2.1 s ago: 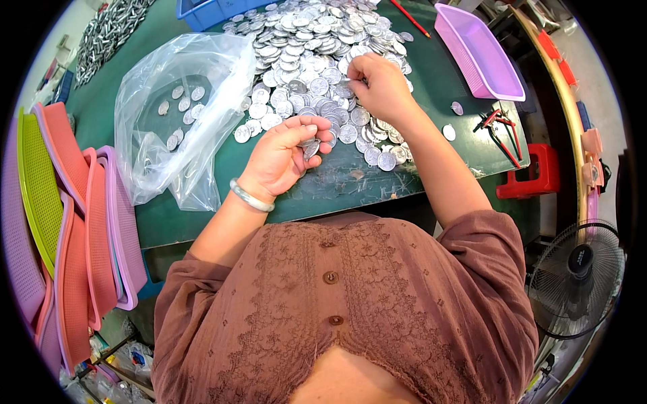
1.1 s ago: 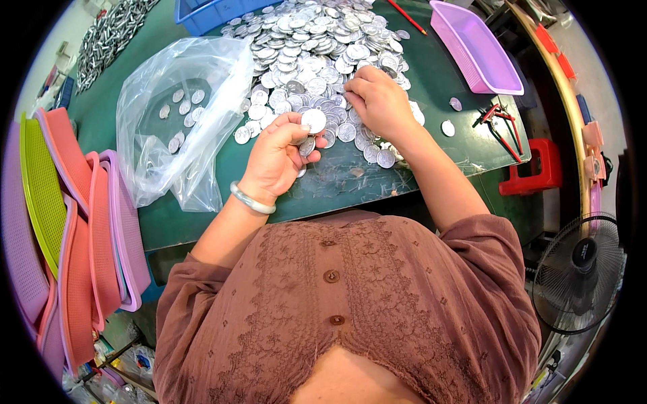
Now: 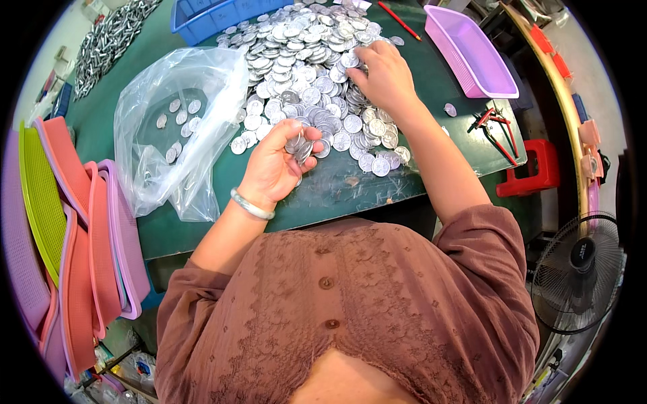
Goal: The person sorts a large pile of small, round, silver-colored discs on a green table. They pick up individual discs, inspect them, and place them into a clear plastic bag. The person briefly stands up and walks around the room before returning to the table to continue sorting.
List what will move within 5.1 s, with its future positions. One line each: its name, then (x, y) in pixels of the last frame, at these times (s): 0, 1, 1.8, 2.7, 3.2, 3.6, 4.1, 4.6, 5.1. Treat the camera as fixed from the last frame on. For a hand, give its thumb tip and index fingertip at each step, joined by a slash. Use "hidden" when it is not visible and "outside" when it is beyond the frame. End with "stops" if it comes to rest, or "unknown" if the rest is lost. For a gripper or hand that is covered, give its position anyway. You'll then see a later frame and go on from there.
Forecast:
handful of silver discs: (299, 147) (302, 142) (299, 139) (288, 137) (295, 143) (293, 143) (284, 137) stops
silver disc: hidden (317, 110) (332, 117) hidden hidden hidden hidden hidden hidden
silver disc: hidden hidden hidden (310, 94) (306, 114) (301, 117) hidden hidden hidden
left hand: (296, 126)/(303, 126) (304, 116)/(309, 115) (278, 107)/(319, 113) (288, 118)/(300, 113) (298, 122)/(301, 117) (295, 121)/(298, 117) (287, 124)/(290, 110) (285, 118)/(293, 115) (285, 116)/(295, 116)
right hand: (353, 68)/(359, 57) (332, 106)/(328, 108) (347, 106)/(338, 108) (319, 102)/(320, 93) (332, 117)/(329, 108) (333, 117)/(334, 112) (330, 119)/(326, 113) (333, 131)/(323, 121) (340, 147)/(334, 135)

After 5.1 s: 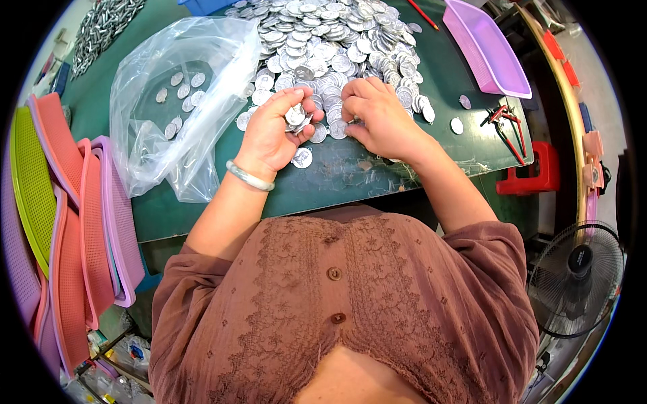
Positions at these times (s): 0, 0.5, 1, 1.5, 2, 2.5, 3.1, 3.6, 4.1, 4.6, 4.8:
handful of silver discs: (296, 118) (297, 119) (309, 129) (302, 120) (316, 127) (273, 105) (215, 102) (179, 103) stops
silver disc: hidden hidden hidden (349, 121) (338, 111) (294, 78) hidden hidden hidden hidden hidden
silver disc: hidden hidden hidden hidden hidden hidden (355, 124) (340, 134) (314, 149) stops
left hand: (298, 92)/(309, 93) (299, 94)/(310, 93) (319, 109)/(328, 102) (303, 99)/(320, 96) (319, 107)/(329, 102) (279, 84)/(277, 70) (227, 86)/(226, 73) (315, 124)/(333, 129) (304, 127)/(323, 126) (313, 128)/(321, 121) (330, 125)/(327, 113)
right hand: (354, 129)/(348, 116) (351, 131)/(349, 124) (355, 123)/(349, 107) (356, 125)/(355, 116) (356, 124)/(354, 118) (367, 109)/(365, 101) (363, 129)/(362, 114) (356, 140)/(358, 129) (355, 118)/(349, 106) (349, 119)/(345, 110) (347, 114)/(344, 105)

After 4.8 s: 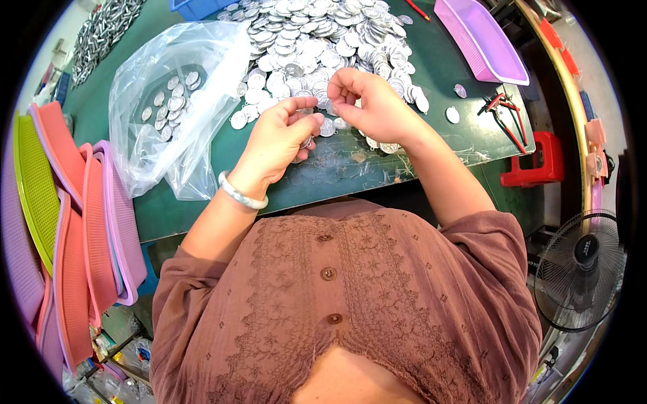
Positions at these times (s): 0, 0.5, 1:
right hand: (337, 108)/(334, 99) (356, 126)/(346, 119) (351, 143)/(355, 132)

